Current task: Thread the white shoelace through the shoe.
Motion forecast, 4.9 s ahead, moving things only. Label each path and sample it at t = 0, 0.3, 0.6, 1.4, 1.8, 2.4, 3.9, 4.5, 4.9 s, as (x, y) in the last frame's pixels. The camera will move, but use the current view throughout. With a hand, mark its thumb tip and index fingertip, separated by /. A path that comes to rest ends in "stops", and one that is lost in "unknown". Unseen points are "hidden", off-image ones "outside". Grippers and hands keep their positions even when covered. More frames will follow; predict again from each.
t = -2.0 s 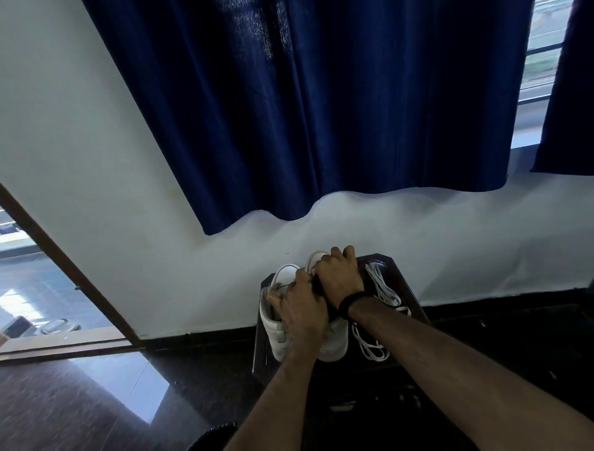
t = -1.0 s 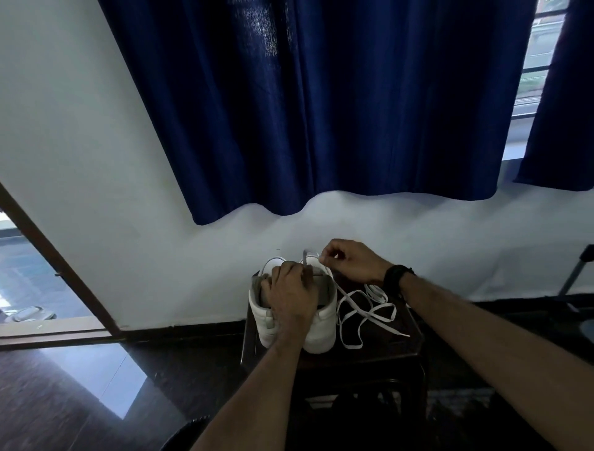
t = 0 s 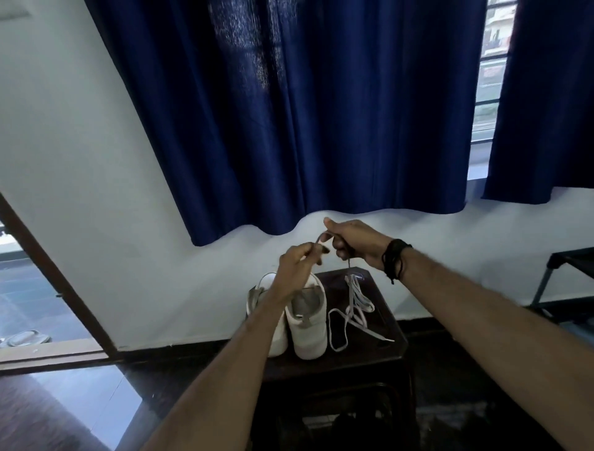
white shoelace: (351, 312) (350, 281) (337, 313) (322, 280) (320, 275) (328, 312) (316, 274) (320, 284) (317, 284)
left hand: (320, 247)/(328, 255) (278, 247)/(265, 245) (341, 262)/(345, 258) (275, 256)/(270, 273) (319, 271)/(327, 288) (327, 270)/(312, 288) (302, 251)/(297, 246) (310, 287)/(307, 294) (315, 287)/(312, 292)
right hand: (323, 218)/(319, 242) (325, 213)/(317, 224) (314, 205)/(300, 212) (338, 236)/(333, 250) (339, 216)/(326, 218) (322, 277)/(308, 277) (337, 268)/(331, 267) (329, 282)/(326, 286) (327, 284)/(322, 286)

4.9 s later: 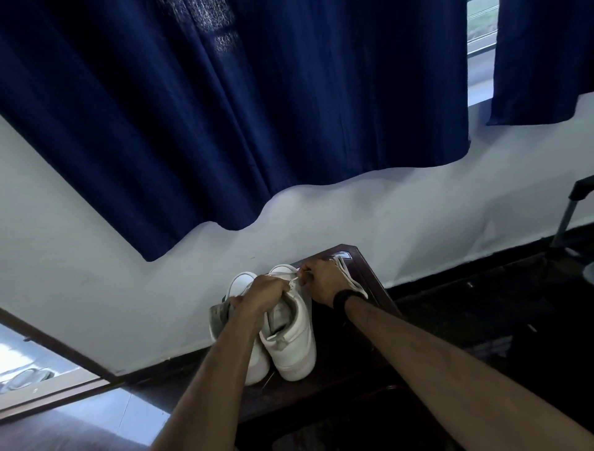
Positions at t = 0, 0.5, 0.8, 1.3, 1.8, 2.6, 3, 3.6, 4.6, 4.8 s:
white shoelace: (294, 280) (296, 281) (294, 281) (290, 276) (290, 275) (280, 277) (274, 284) (260, 272) (267, 275) (263, 280)
white sneaker: (290, 325) (290, 325) (290, 326) (292, 328) (289, 329) (285, 336) (281, 337) (276, 337) (276, 353) (276, 353)
left hand: (290, 288)/(290, 291) (292, 288)/(291, 289) (293, 282)/(290, 288) (279, 281)/(284, 279) (265, 285)/(272, 279) (285, 303)/(280, 303) (259, 287)/(263, 288) (255, 280)/(254, 283) (260, 286)/(264, 287) (256, 285)/(266, 283)
right hand: (307, 278)/(301, 281) (305, 276)/(303, 279) (304, 274)/(300, 276) (286, 279)/(299, 283) (304, 290)/(301, 274) (286, 275)/(282, 275) (296, 284)/(290, 281) (266, 262)/(260, 262) (262, 273)/(262, 271) (268, 274)/(263, 270)

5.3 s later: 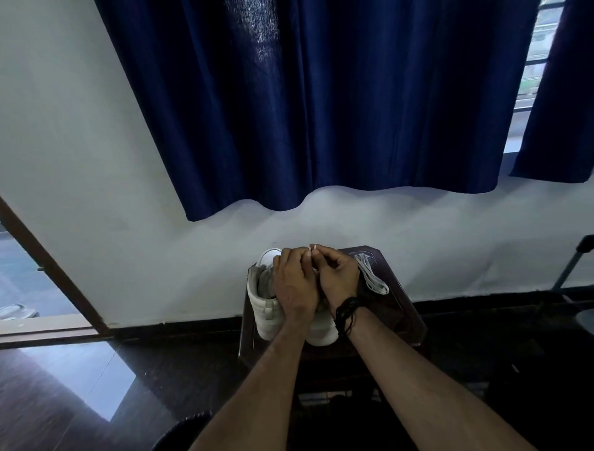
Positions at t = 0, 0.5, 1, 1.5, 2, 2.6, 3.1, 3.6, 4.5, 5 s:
white shoelace: (313, 249) (312, 252) (315, 249) (311, 255) (312, 255) (311, 246) (322, 239) (314, 216) (327, 206) (364, 343)
white sneaker: (320, 308) (320, 308) (320, 308) (320, 308) (320, 308) (320, 300) (320, 295) (323, 296) (327, 305) (330, 305)
left hand: (304, 250)/(308, 257) (303, 253)/(307, 259) (311, 249)/(316, 247) (308, 250)/(313, 252) (311, 253)/(318, 261) (333, 276)/(324, 279) (344, 291)/(341, 296) (340, 280)/(329, 292) (333, 246)/(312, 242) (313, 270)/(324, 267)
right hand: (311, 253)/(310, 247) (315, 254)/(312, 247) (319, 251)/(324, 236) (314, 249)/(311, 244) (313, 245)/(312, 244) (309, 212)/(304, 219) (311, 179)/(309, 184) (308, 146)/(310, 157) (302, 110)/(302, 120) (346, 269)/(357, 286)

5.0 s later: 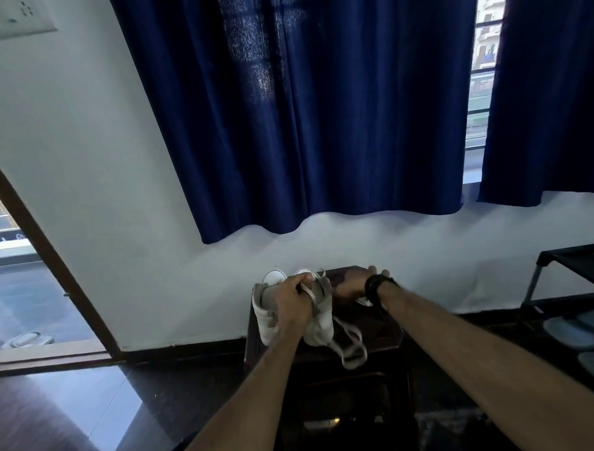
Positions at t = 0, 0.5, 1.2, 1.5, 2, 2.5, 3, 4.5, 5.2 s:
white shoelace: (347, 342) (325, 361) (351, 324) (344, 333) (346, 333) (332, 338) (339, 339) (330, 315) (332, 318)
left hand: (305, 284)/(314, 281) (314, 306)/(312, 295) (325, 300)/(321, 304) (324, 298)/(321, 303) (302, 275)/(315, 287) (312, 271)/(311, 270) (297, 250)/(286, 246) (313, 259)/(318, 268) (311, 276)/(313, 281)
right hand: (331, 281)/(341, 296) (317, 281)/(316, 279) (310, 253)/(309, 261) (306, 265)/(309, 269) (312, 278)/(311, 293) (328, 291)/(324, 292) (324, 249)/(321, 263) (316, 262)/(314, 260) (324, 280)/(320, 282)

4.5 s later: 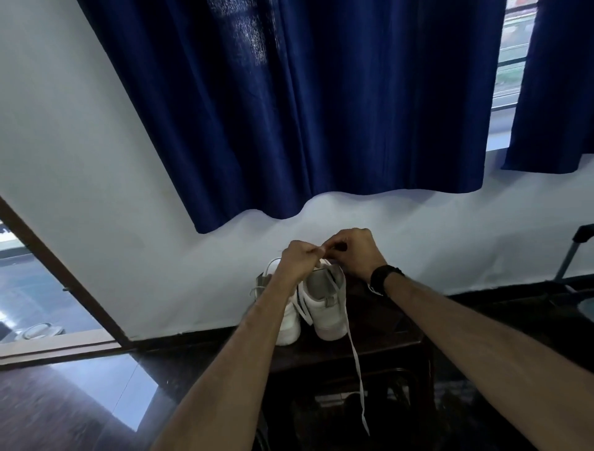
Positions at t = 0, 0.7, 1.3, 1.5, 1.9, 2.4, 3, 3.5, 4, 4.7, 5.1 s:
white shoelace: (343, 312) (345, 310) (347, 315) (348, 321) (348, 323) (349, 320) (348, 321) (346, 313) (347, 310) (347, 306) (352, 261)
white sneaker: (323, 301) (328, 301) (331, 315) (332, 318) (332, 318) (330, 319) (329, 318) (330, 317) stops
left hand: (322, 249)/(327, 258) (320, 266)/(322, 270) (321, 273)/(315, 273) (325, 278)/(320, 278) (322, 278)/(321, 279) (328, 279)/(320, 279) (319, 278)/(315, 279) (325, 276)/(320, 279) (325, 273)/(319, 279) (322, 291)/(314, 273) (316, 293)/(308, 276)
right hand: (325, 253)/(323, 250) (334, 269)/(330, 271) (338, 276)/(341, 284) (340, 278)/(338, 281) (332, 280)/(335, 286) (335, 282)/(333, 285) (337, 285)/(333, 285) (340, 262)/(337, 285) (332, 282)/(333, 287) (368, 249)/(365, 253) (394, 229)/(388, 226)

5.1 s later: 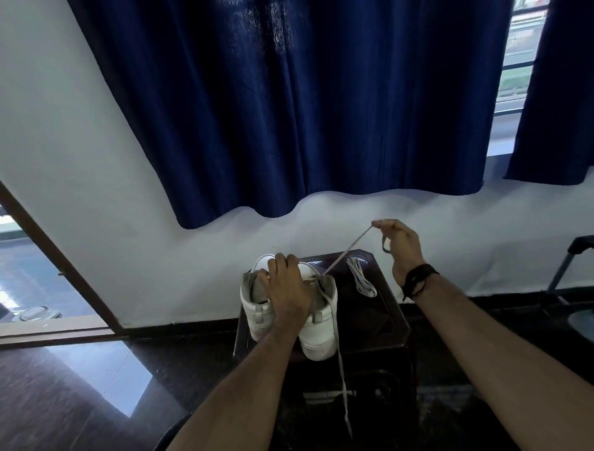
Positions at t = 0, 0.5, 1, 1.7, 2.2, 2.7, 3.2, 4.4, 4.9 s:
white shoelace: (339, 260) (333, 278) (334, 298) (338, 287) (336, 317) (335, 303) (337, 300) (356, 311) (343, 304)
left hand: (302, 290)/(295, 273) (296, 286)/(287, 273) (300, 284)/(295, 288) (296, 289)/(298, 278) (318, 273)/(309, 286) (286, 253)/(289, 256) (307, 235)/(307, 241) (317, 268)/(302, 274) (300, 262)/(292, 274)
right hand: (383, 230)/(376, 227) (358, 263)/(348, 267) (337, 278)/(348, 277) (368, 283)/(369, 290) (336, 291)/(346, 306) (342, 285)/(345, 301) (299, 248)/(302, 220) (320, 281)/(308, 249) (310, 260)/(313, 268)

